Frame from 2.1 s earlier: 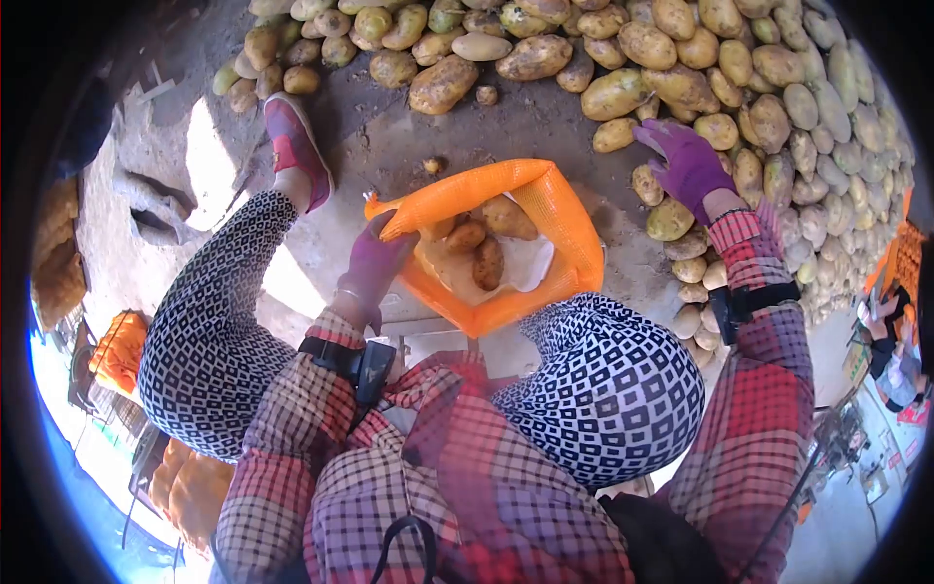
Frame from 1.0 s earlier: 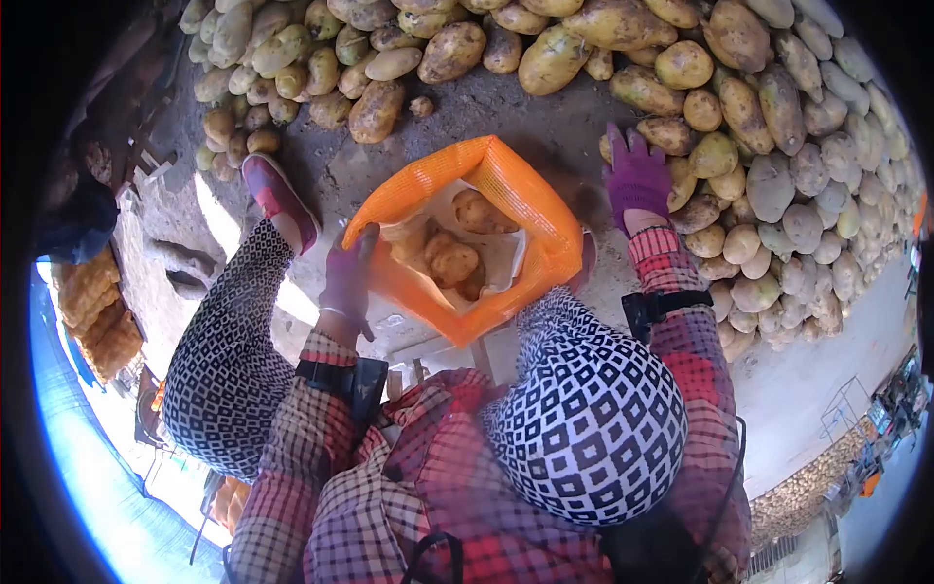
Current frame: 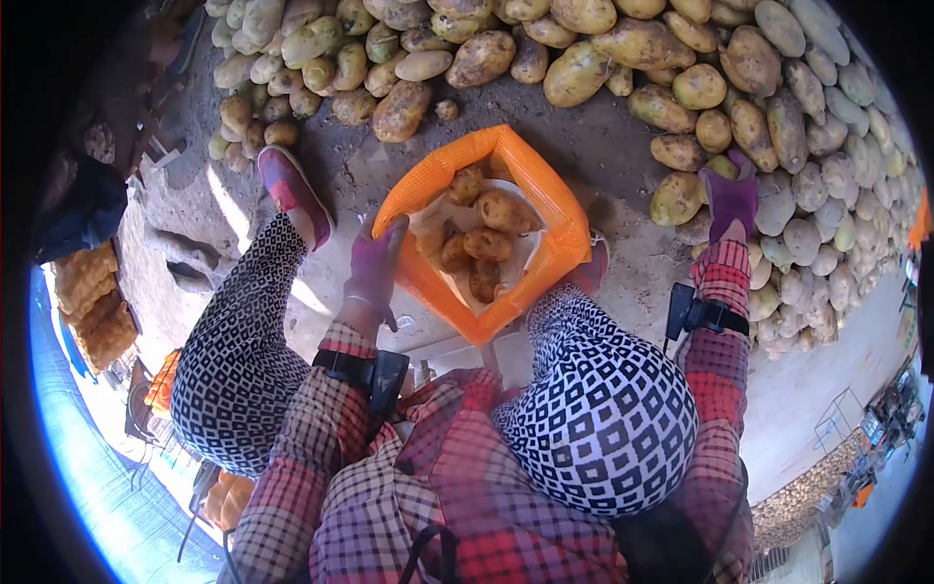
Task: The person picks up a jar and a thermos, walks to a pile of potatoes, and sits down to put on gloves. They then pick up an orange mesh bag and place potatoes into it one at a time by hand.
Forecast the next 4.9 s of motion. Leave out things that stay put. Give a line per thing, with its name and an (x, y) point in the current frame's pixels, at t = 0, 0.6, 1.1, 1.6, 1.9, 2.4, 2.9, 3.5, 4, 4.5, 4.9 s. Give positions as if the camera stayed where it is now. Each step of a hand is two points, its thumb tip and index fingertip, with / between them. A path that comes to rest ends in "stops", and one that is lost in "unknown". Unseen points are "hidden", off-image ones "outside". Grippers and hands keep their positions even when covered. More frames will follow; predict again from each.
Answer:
orange mesh bag: (483, 234) (487, 234) (486, 232) (486, 234) (486, 236) (459, 186) (447, 223) (492, 241) (488, 246) (498, 247) (485, 243)
brown oval potato: (677, 152) (677, 152) (632, 167) (628, 184) (707, 254) outside hidden hidden hidden hidden hidden
left hand: (401, 221)/(384, 215) (405, 221)/(397, 214) (407, 222)/(400, 217) (410, 222)/(402, 219) (405, 233)/(398, 222) (407, 239)/(395, 222) (401, 240)/(397, 227) (396, 260)/(391, 240) (403, 251)/(390, 236) (402, 254)/(400, 244) (391, 259)/(384, 242)
right hand: (704, 169)/(732, 149) (683, 172)/(717, 169) (631, 192)/(653, 149) (638, 159)/(641, 144) (768, 259)/(729, 216) outside outside (757, 292)/(775, 303) (744, 291)/(761, 296) (674, 284)/(692, 269) (646, 221)/(664, 189)

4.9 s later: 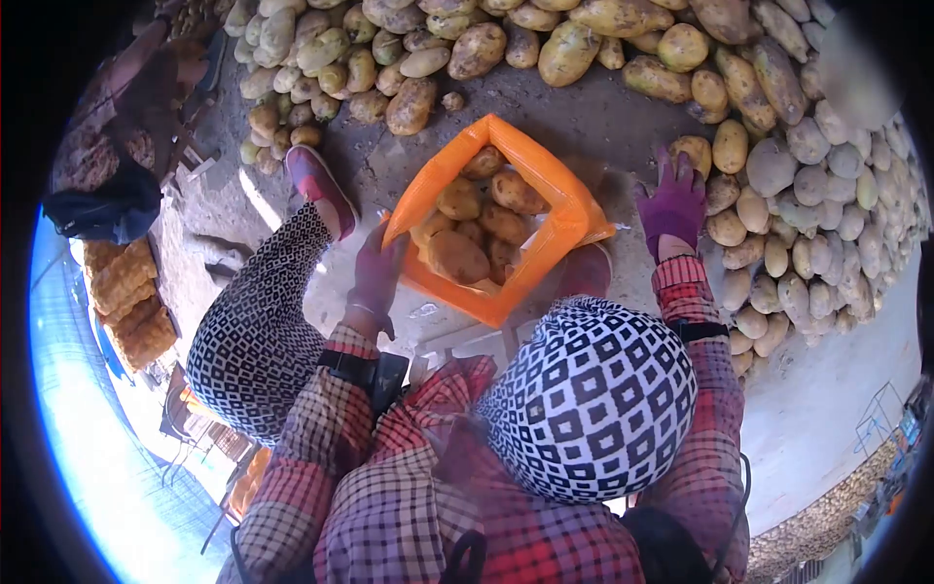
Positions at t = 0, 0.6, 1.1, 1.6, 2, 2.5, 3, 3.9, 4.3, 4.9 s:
orange mesh bag: (493, 219) (483, 217) (452, 229) (419, 224) (428, 221) (446, 220) (443, 221) (426, 221) (425, 222) (450, 207)
large yellow spotted potato: (689, 156) (664, 174) (494, 195) (456, 209) (437, 217) (421, 224) stops
left hand: (402, 236)/(397, 223) (403, 243)/(398, 229) (415, 241)/(404, 228) (392, 240)/(378, 226) (371, 227)/(347, 210) (381, 226)/(364, 206) (379, 226)/(363, 204) (365, 219)/(349, 204) (355, 236)/(351, 225) (466, 215)/(463, 185)
right hand: (654, 187)/(668, 153) (645, 183)/(674, 155) (423, 205)/(461, 166) (407, 239)/(422, 220) (389, 228)/(395, 216) (428, 265)/(426, 236) (425, 270)/(426, 223) (482, 188)/(503, 146) (532, 209)/(548, 186) (536, 193)/(546, 159)

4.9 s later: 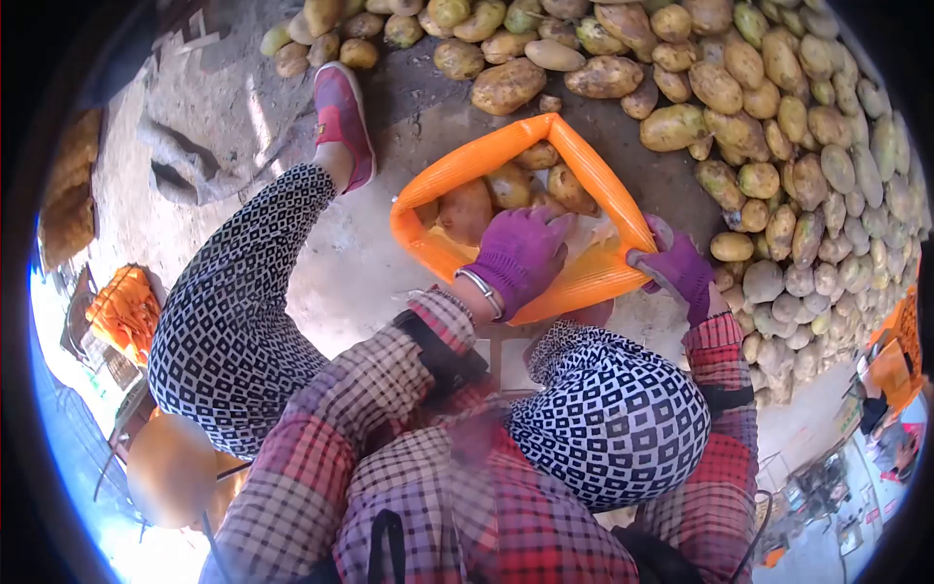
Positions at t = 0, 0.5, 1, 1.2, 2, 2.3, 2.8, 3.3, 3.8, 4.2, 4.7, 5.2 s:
orange mesh bag: (522, 219) (524, 238) (543, 239) (551, 238) (548, 247) (537, 252) (572, 247) (567, 252) (564, 250) (540, 243) (524, 251) (529, 244)
large brown scuffed potato: (508, 86) (508, 86) (517, 74) (511, 82) (543, 114) (566, 177) (553, 234) hidden hidden hidden (609, 278) (612, 275)
long yellow-green potato: (673, 127) (673, 127) (673, 127) (673, 127) (673, 127) (673, 127) (673, 127) (673, 127) (673, 127) (673, 127) (667, 129) (641, 136)
left hand: (558, 245)/(567, 215) (585, 308)/(586, 296) (551, 90)/(541, 49) (530, 110)/(513, 58) (564, 80)/(584, 69) (595, 160)/(607, 131) (585, 259)/(583, 215) (572, 307)/(571, 287) (616, 301)/(612, 286) (627, 304)/(628, 278) (626, 312)/(622, 270) (634, 312)/(628, 270)
right hand: (629, 255)/(634, 220) (594, 321)/(596, 276) (616, 314)/(619, 271) (620, 311)/(621, 268) (614, 305)/(624, 271) (616, 291)/(621, 265) (627, 309)/(631, 272) (605, 335)/(607, 288) (626, 326)/(638, 280) (707, 207)/(705, 194) (680, 125)/(686, 123) (642, 117)/(658, 104)

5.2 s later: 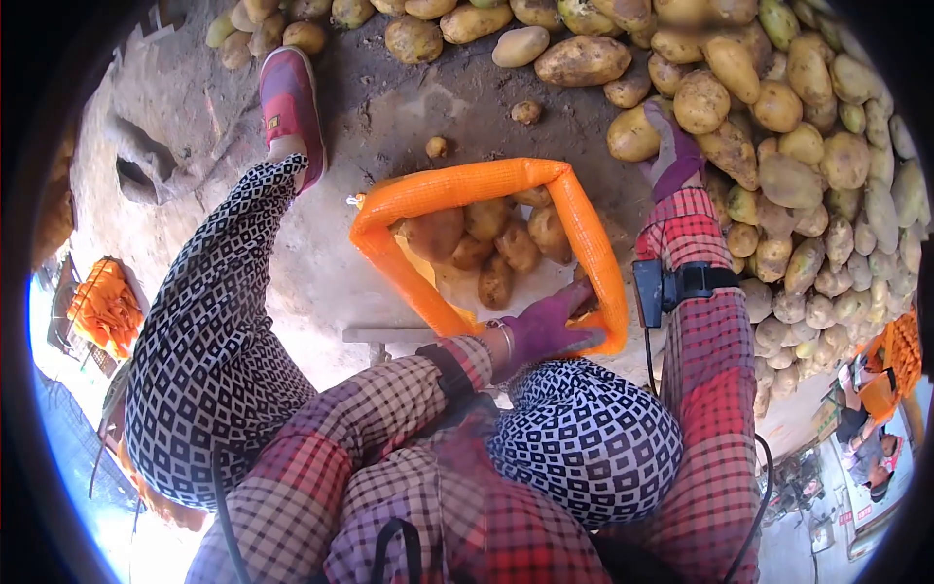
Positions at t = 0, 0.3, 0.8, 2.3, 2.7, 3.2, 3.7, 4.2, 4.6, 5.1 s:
long yellow-green potato: (633, 134) (583, 154) (587, 163) (540, 264) (563, 277) (547, 287) (553, 299) stops
large oblong potato: (728, 152) (728, 152) (728, 152) (728, 152) (728, 152) (728, 152) (683, 167) (608, 234) (539, 254) (517, 317)
left hand: (602, 339)/(602, 286) (601, 344)/(600, 289) (603, 350)/(598, 285) (584, 360)/(599, 297) (519, 345)/(517, 334) (520, 341)/(531, 316) (526, 330)/(535, 307) (524, 341)/(538, 316) (493, 335)/(513, 310) (476, 327)/(486, 315)
right hand: (636, 115)/(657, 100) (579, 166)/(610, 125) (589, 183)/(605, 155) (559, 269)/(565, 239) (557, 306)/(566, 262) (557, 326)/(558, 309) (703, 181)/(691, 143) (597, 294)/(625, 218) (542, 296)/(557, 243) (534, 368)/(530, 295)

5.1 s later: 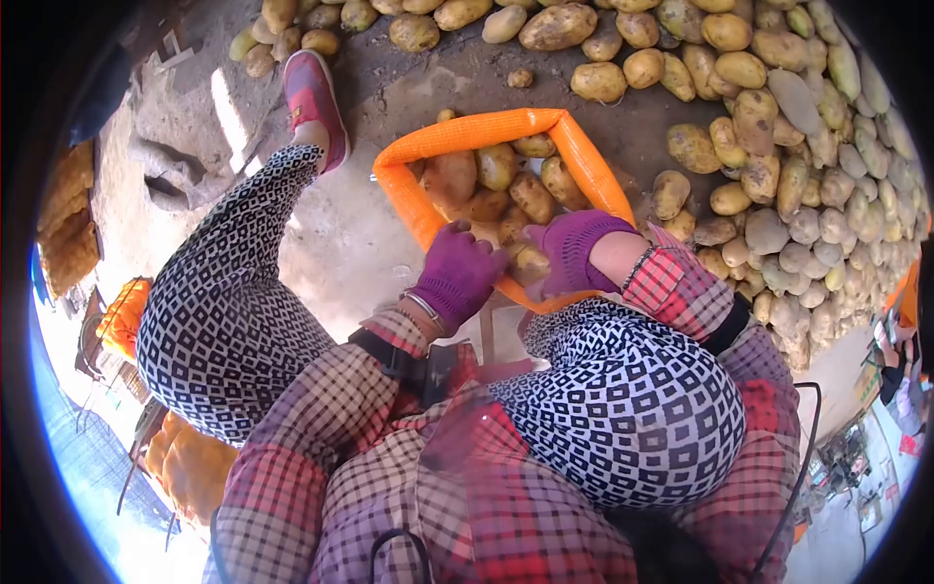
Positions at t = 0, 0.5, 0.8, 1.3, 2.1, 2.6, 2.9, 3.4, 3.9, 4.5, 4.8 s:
small tan potato: (670, 193) (670, 193) (671, 190) (674, 184) (491, 206) stops
small round golden potato: (679, 225) (679, 225) (679, 225) (679, 225) (658, 194) (531, 220) (532, 228) stops
large knobbly potato: (754, 120) (754, 120) (754, 120) (754, 120) (754, 120) (754, 120) (754, 120) (754, 120) (756, 118) (574, 204) (544, 188)
left hand: (488, 276)/(497, 263) (485, 271)/(501, 233) (490, 273)/(507, 239) (485, 275)/(503, 240) (489, 270)/(507, 242) (476, 275)/(497, 247) (424, 245)/(408, 237) (482, 273)/(487, 274) (500, 275)/(495, 272) (499, 267)/(497, 271) (507, 272)/(498, 276)
right hand: (547, 300)/(536, 233) (529, 294)/(513, 239) (656, 203)/(664, 173) (657, 193)/(691, 166) (629, 201)/(658, 156) (531, 276)/(522, 250) (533, 281)/(519, 250) (615, 233)/(601, 193) (746, 121)/(765, 122) (608, 218)/(577, 170) (554, 218)/(568, 178)

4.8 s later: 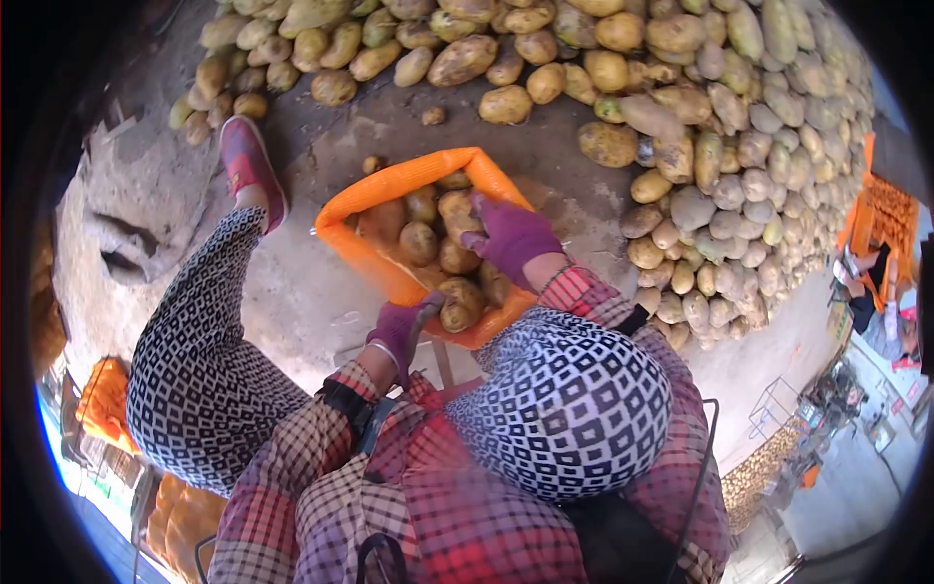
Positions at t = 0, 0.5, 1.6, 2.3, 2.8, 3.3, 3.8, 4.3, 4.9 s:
large dirty yellow potato: (607, 143) (607, 143) (565, 170) (545, 185) (484, 163) (396, 283) stops
left hand: (440, 299)/(435, 304) (434, 298)/(428, 301) (438, 302)/(430, 298) (396, 282)/(397, 270) (389, 289)/(400, 285) (383, 298)/(401, 299) (387, 302)/(400, 304) (387, 306)/(389, 303) (372, 282)/(364, 274)
right hand: (471, 243)/(480, 202) (625, 202)/(643, 188) (548, 178)/(586, 157) (592, 185)/(551, 172) (504, 145)/(485, 136) (428, 304)/(390, 283) (400, 300)/(384, 271) (459, 224)/(447, 187) (573, 206)/(581, 169)

